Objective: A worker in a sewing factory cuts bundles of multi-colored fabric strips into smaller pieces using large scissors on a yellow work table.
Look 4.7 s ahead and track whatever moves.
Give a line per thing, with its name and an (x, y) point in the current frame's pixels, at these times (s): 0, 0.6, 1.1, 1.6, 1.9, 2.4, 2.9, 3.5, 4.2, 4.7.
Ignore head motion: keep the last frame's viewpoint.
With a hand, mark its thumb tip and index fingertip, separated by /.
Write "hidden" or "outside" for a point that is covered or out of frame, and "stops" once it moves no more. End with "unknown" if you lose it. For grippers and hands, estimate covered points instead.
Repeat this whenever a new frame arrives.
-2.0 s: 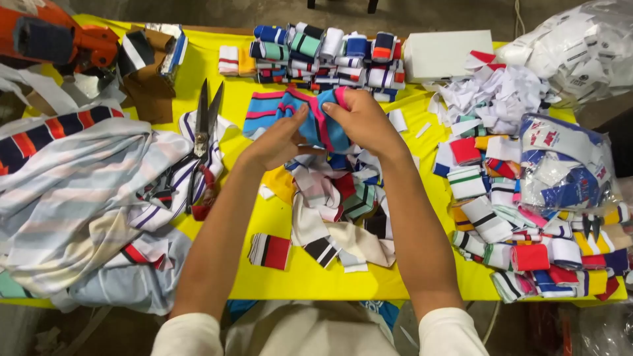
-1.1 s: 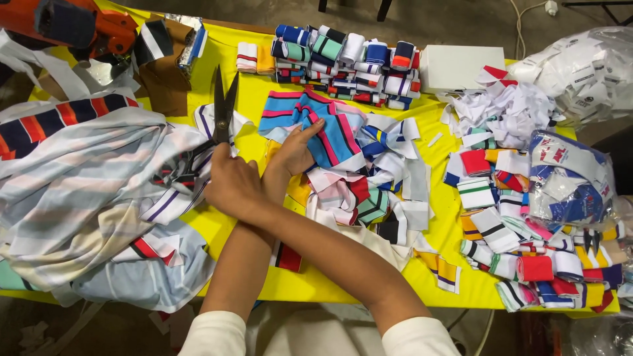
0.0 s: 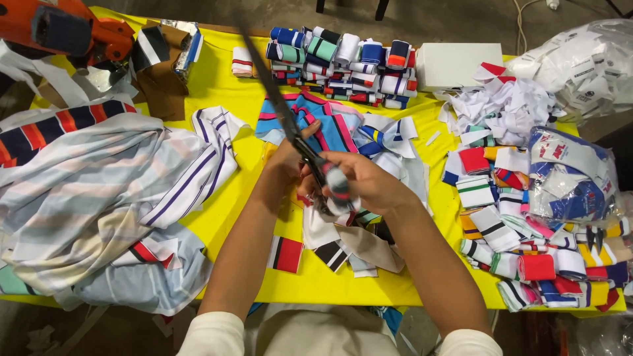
large black scissors: (299, 143) (354, 119) (359, 122) (358, 121) (360, 120) (383, 102) (370, 113) (366, 119) (375, 119) (371, 122)
blue fabric strip with pink and black stripes: (307, 119) (313, 122) (313, 122) (313, 122) (314, 118) (316, 104) (317, 111) (313, 120) (281, 62) (286, 79)
left hand: (322, 122)/(304, 131) (269, 98)/(261, 94) (258, 83)/(255, 76) (296, 101)/(289, 109) (343, 154)/(320, 162) (315, 96)/(308, 87) (319, 125)/(310, 118) (300, 119)/(303, 121) (247, 62)/(273, 45) (277, 74)/(268, 68)
right hand: (319, 184)/(306, 175) (342, 162)/(351, 154) (345, 161)/(354, 155) (344, 162)/(354, 155) (347, 163)/(355, 153) (369, 148)/(379, 134) (358, 151)/(365, 148) (360, 152)/(361, 151) (388, 156)/(364, 150) (381, 158)/(357, 152)

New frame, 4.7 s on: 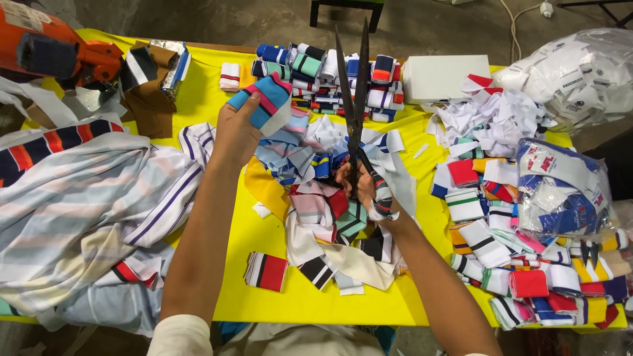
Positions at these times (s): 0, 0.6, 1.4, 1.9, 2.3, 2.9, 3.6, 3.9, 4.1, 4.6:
large black scissors: (354, 138) (335, 148) (329, 155) (326, 152) stops
blue fabric strip with pink and black stripes: (265, 101) (265, 41) (271, 55) (265, 77) (269, 89) (260, 73) (259, 63) (266, 67) (267, 64) (260, 61)
left hand: (258, 95)/(250, 89) (290, 67)/(260, 26) (298, 81)/(273, 55) (303, 111)/(267, 70) (249, 63)/(258, 79) (282, 69)/(263, 61) (263, 70)/(249, 55) (263, 79)/(256, 58) (266, 78)/(257, 59) (261, 75)/(249, 56)
right hand: (366, 174)/(343, 167) (351, 191)/(338, 171) (344, 206)/(328, 184) (346, 206)/(337, 190) (341, 207)/(327, 189) (338, 203)/(327, 188) (342, 206)/(328, 191) (335, 218)/(332, 198) stops

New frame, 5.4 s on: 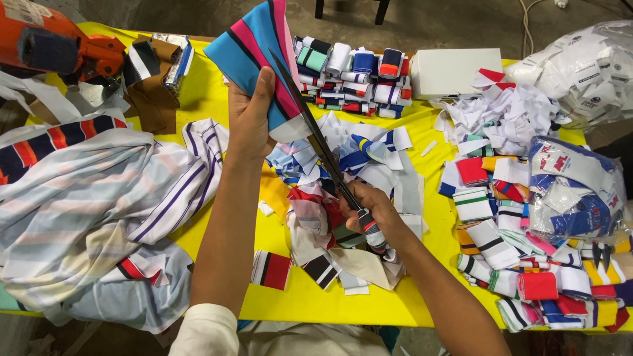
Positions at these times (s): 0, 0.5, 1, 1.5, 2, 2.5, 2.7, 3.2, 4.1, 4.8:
large black scissors: (326, 155) (326, 155) (324, 156) (323, 155) (330, 155) (335, 156) (328, 159) (319, 161) (317, 157) (312, 168)
blue fabric strip with pink and black stripes: (257, 57) (262, 60) (259, 61) (257, 61) (277, 71) (284, 73) (277, 77) (263, 69) (272, 72) (276, 102)
left hand: (265, 72)/(253, 56) (267, 81)/(254, 58) (265, 80)/(252, 56) (264, 81)/(250, 55) (299, 97)/(276, 61) (306, 93)/(283, 65) (272, 64)/(259, 68) (296, 85)/(264, 69) (265, 60)/(269, 71) (277, 69)/(271, 86)
right hand: (344, 220)/(343, 208) (339, 225)/(340, 210) (335, 222)/(341, 211) (333, 219)/(341, 212) (333, 232)/(338, 222) (343, 219)/(340, 209) (343, 219)/(336, 211) (338, 219)/(325, 208) (339, 216)/(323, 195) (335, 214)/(317, 212)

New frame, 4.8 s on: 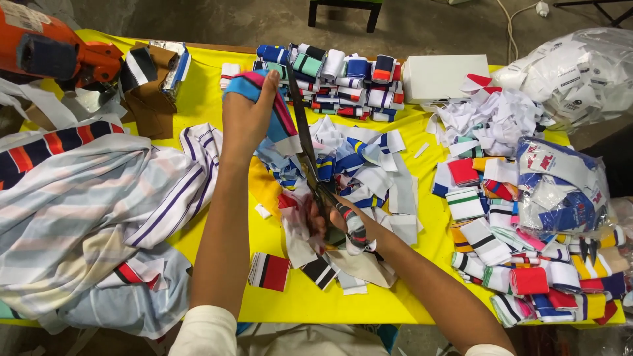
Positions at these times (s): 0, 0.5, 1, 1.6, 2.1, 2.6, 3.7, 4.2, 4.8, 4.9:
large black scissors: (311, 171) (310, 175) (310, 167) (323, 165) (328, 163) (307, 172) (309, 170) (310, 169) (319, 170) (321, 170)
blue fabric strip with pink and black stripes: (275, 107) (281, 117) (277, 76) (288, 66) (297, 73) (275, 94) (271, 70) (271, 72) (266, 70) (272, 66)
left hand: (276, 74)/(269, 91) (278, 81)/(271, 106) (279, 70)/(283, 74) (300, 82)/(294, 66) (310, 89)/(288, 53) (252, 57)/(257, 91) (264, 67)/(260, 61) (263, 70)/(262, 69) (289, 72)/(257, 55) (278, 69)/(259, 55)
right hand: (334, 216)/(315, 215) (334, 200)/(307, 215) (329, 219)/(313, 217) (336, 227)/(318, 191) (338, 222)/(322, 192) (316, 232)/(314, 209) (317, 233)/(310, 213) (322, 230)/(312, 212) (333, 227)/(319, 212) (337, 228)/(320, 214)

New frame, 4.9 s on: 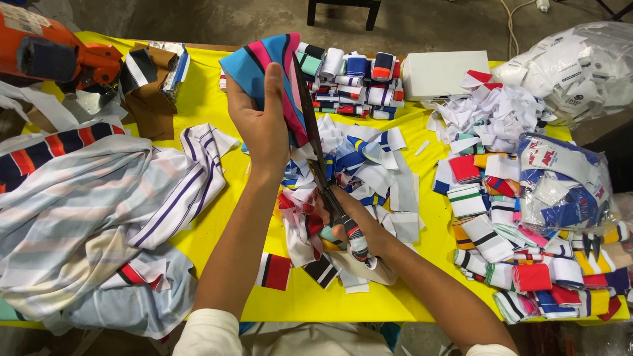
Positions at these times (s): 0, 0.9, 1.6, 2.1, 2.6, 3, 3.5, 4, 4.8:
large black scissors: (319, 170) (317, 169) (315, 169) (313, 170) (313, 169) (312, 168) (311, 168) (312, 167) (324, 193)
blue fabric strip with pink and black stripes: (269, 67) (273, 78) (261, 70) (254, 67) (255, 67) (252, 66) (253, 68) (254, 69) (264, 83)
left hand: (274, 70)/(256, 56) (259, 70)/(257, 60) (249, 72)/(244, 60) (246, 72)/(239, 60) (245, 71)/(240, 60) (245, 71)/(235, 57) (243, 70)/(235, 58) (239, 66)/(242, 57) (267, 72)/(255, 56)
right hand: (337, 227)/(320, 214) (331, 229)/(319, 212) (326, 223)/(320, 213) (324, 223)/(325, 215) (323, 223)/(321, 215) (321, 220)/(322, 215) (319, 219)/(326, 216) (322, 221)/(325, 214) (359, 211)/(357, 177)

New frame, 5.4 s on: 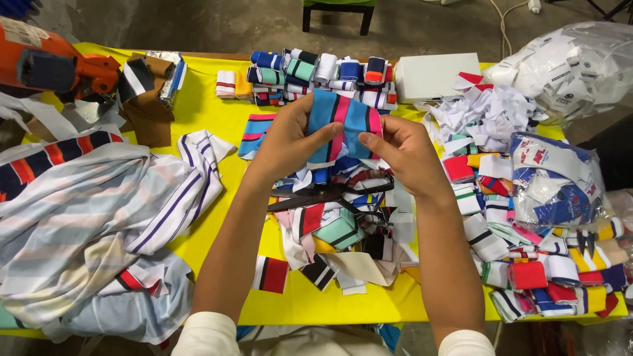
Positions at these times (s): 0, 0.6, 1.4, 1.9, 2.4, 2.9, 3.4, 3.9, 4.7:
large black scissors: (328, 196) (328, 196) (328, 191) (349, 195) (312, 153) (323, 156) (306, 168) (300, 173) (304, 170)
blue fabric strip with pink and black stripes: (338, 127) (338, 122) (258, 90) (224, 93) (263, 100) (256, 94) (232, 91) (222, 85) (249, 86)
left hand: (339, 129)/(335, 98) (339, 133)/(333, 92) (247, 71)/(246, 64) (186, 52)/(195, 68) (248, 68)/(254, 77) (241, 65)/(241, 75) (211, 58)/(212, 70) (196, 56)/(198, 67) (247, 68)/(236, 68)
right hand: (359, 135)/(351, 130) (359, 140)/(356, 136) (369, 214)/(361, 199) (384, 223)/(370, 210) (332, 199)/(326, 189) (333, 188)/(322, 198) (317, 216)/(311, 205) (317, 222)/(312, 209) (318, 215)/(313, 204)

